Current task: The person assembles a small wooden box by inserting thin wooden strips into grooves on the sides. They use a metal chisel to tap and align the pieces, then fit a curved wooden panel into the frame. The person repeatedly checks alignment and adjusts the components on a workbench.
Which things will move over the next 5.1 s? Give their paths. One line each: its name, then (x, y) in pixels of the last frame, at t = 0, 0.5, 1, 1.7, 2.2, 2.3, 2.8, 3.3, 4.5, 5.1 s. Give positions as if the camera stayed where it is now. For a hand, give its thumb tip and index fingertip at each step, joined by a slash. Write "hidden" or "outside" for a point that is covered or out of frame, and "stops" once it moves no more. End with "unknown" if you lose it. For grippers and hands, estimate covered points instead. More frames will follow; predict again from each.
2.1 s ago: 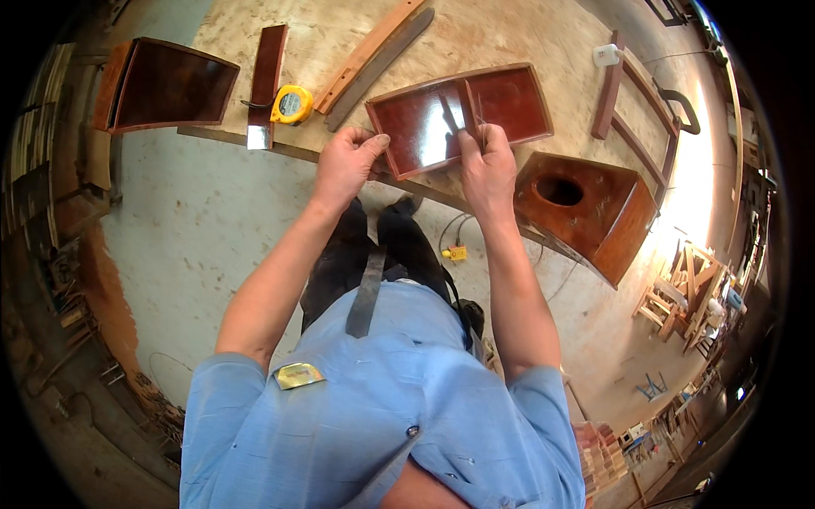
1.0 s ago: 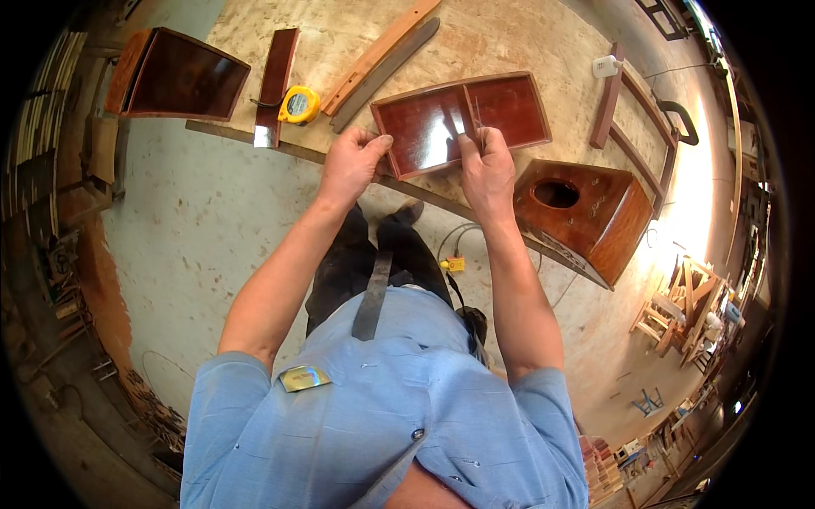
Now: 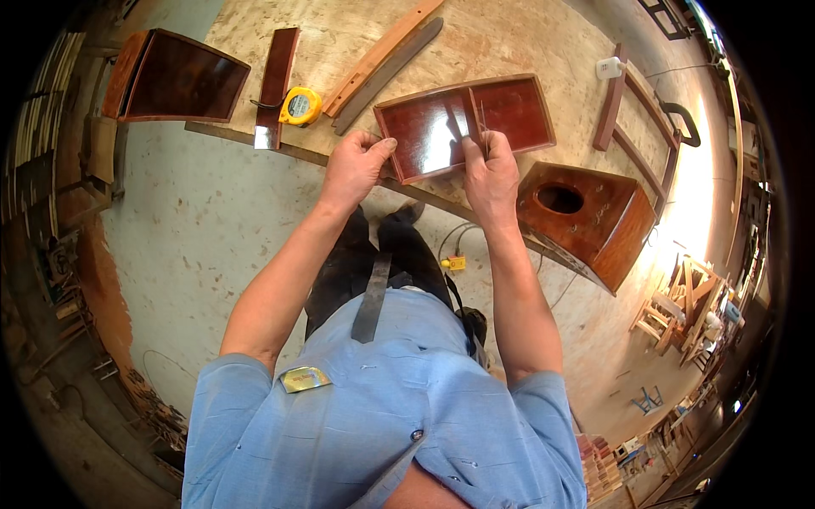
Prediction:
flat reddish wooden strip: (476, 120) (476, 119) (482, 122) (462, 196) (481, 220) (488, 220) (630, 270) (621, 238) stops
thin metal chisel blade: (455, 126) (455, 125) (467, 126) (476, 209) (505, 243) (536, 249) (644, 275) (636, 234) stops
short brown wooden strip: hidden hidden (386, 145) (375, 148) (369, 157) stops
left hand: (394, 139)/(387, 150) (393, 137)/(387, 149) (388, 142)/(385, 151) (373, 145)/(365, 153) (442, 218)/(452, 209) (483, 246)/(488, 243) (589, 270)/(608, 255) (589, 274)/(620, 262) (592, 270)/(620, 263) (593, 269)/(619, 260)
right hand: (468, 141)/(473, 143) (468, 139)/(473, 142) (472, 138)/(476, 141) (463, 214)/(446, 223) (469, 248)/(462, 245) (478, 259)/(475, 251) (626, 283)/(616, 272) (622, 251)/(613, 246) (618, 247)/(606, 251) (616, 244)/(605, 248)

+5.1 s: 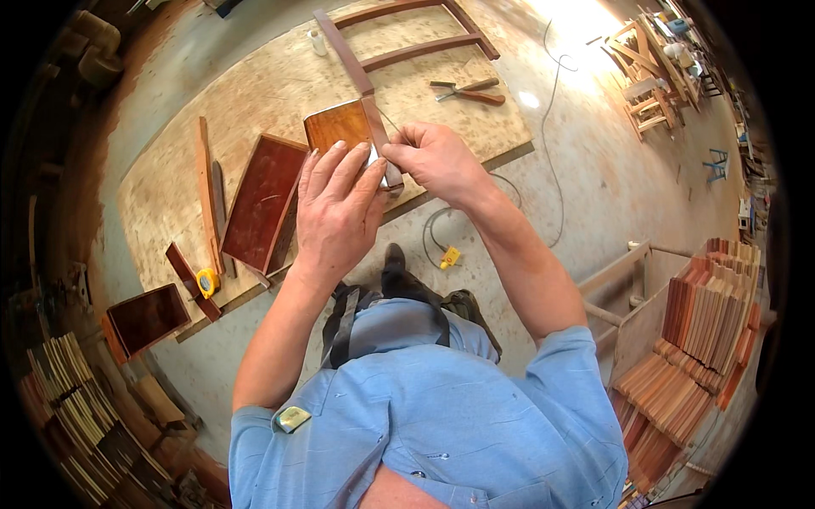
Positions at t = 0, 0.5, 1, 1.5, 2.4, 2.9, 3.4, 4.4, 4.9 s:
flat reddish wooden strip: (381, 141) (378, 144) (392, 149) (267, 256) (116, 333) (121, 325) (120, 329) (127, 326) (131, 323)
thin metal chisel blade: (390, 125) (387, 126) (415, 128) (283, 260) (183, 303) (194, 275) (174, 283) (123, 306) (123, 304)
left hand: (376, 191)/(380, 161) (373, 194)/(378, 165) (372, 215)/(358, 172) (282, 297)/(261, 271) (128, 351)/(119, 347) (130, 343)/(122, 339) (131, 343)/(122, 341) (137, 352)/(127, 343) (138, 353)/(130, 343)
right hand: (385, 149)/(391, 159) (383, 153)/(389, 162) (397, 169)/(403, 177) (281, 280)/(287, 278) (187, 319)/(198, 319) (199, 291)/(210, 293) (177, 298)/(187, 299) (127, 321)/(137, 324) (129, 324)/(137, 323)

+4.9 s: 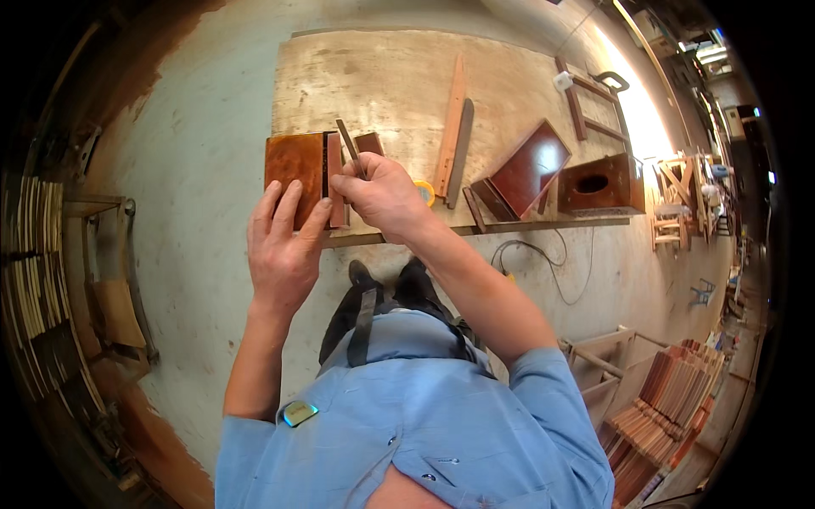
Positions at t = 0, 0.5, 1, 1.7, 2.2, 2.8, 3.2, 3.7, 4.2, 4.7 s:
flat reddish wooden strip: (336, 179) (434, 217) (610, 224) (643, 215) (638, 191) (634, 178) (627, 178) (630, 180) (624, 184) (623, 183)
thin metal chisel blade: (349, 146) (461, 215) (618, 213) (659, 210) (638, 215) (633, 195) (630, 192) (631, 167) stops
left hand: (314, 228)/(323, 204) (439, 253)/(433, 209) (602, 245)/(607, 219) (636, 214)/(639, 207) (643, 200)/(635, 187) (635, 188)/(631, 168) (628, 186)/(625, 172) (635, 181)/(629, 166) (623, 217)/(631, 191) (621, 214)/(631, 195)
right hand: (336, 177)/(343, 185) (442, 231)/(442, 230) (614, 235)/(607, 234) (650, 217)/(646, 210) (639, 224)/(641, 220) (634, 204)/(629, 208) (631, 202)/(626, 206) (631, 177)/(625, 187) (628, 180)/(622, 192) (626, 182)/(619, 192)

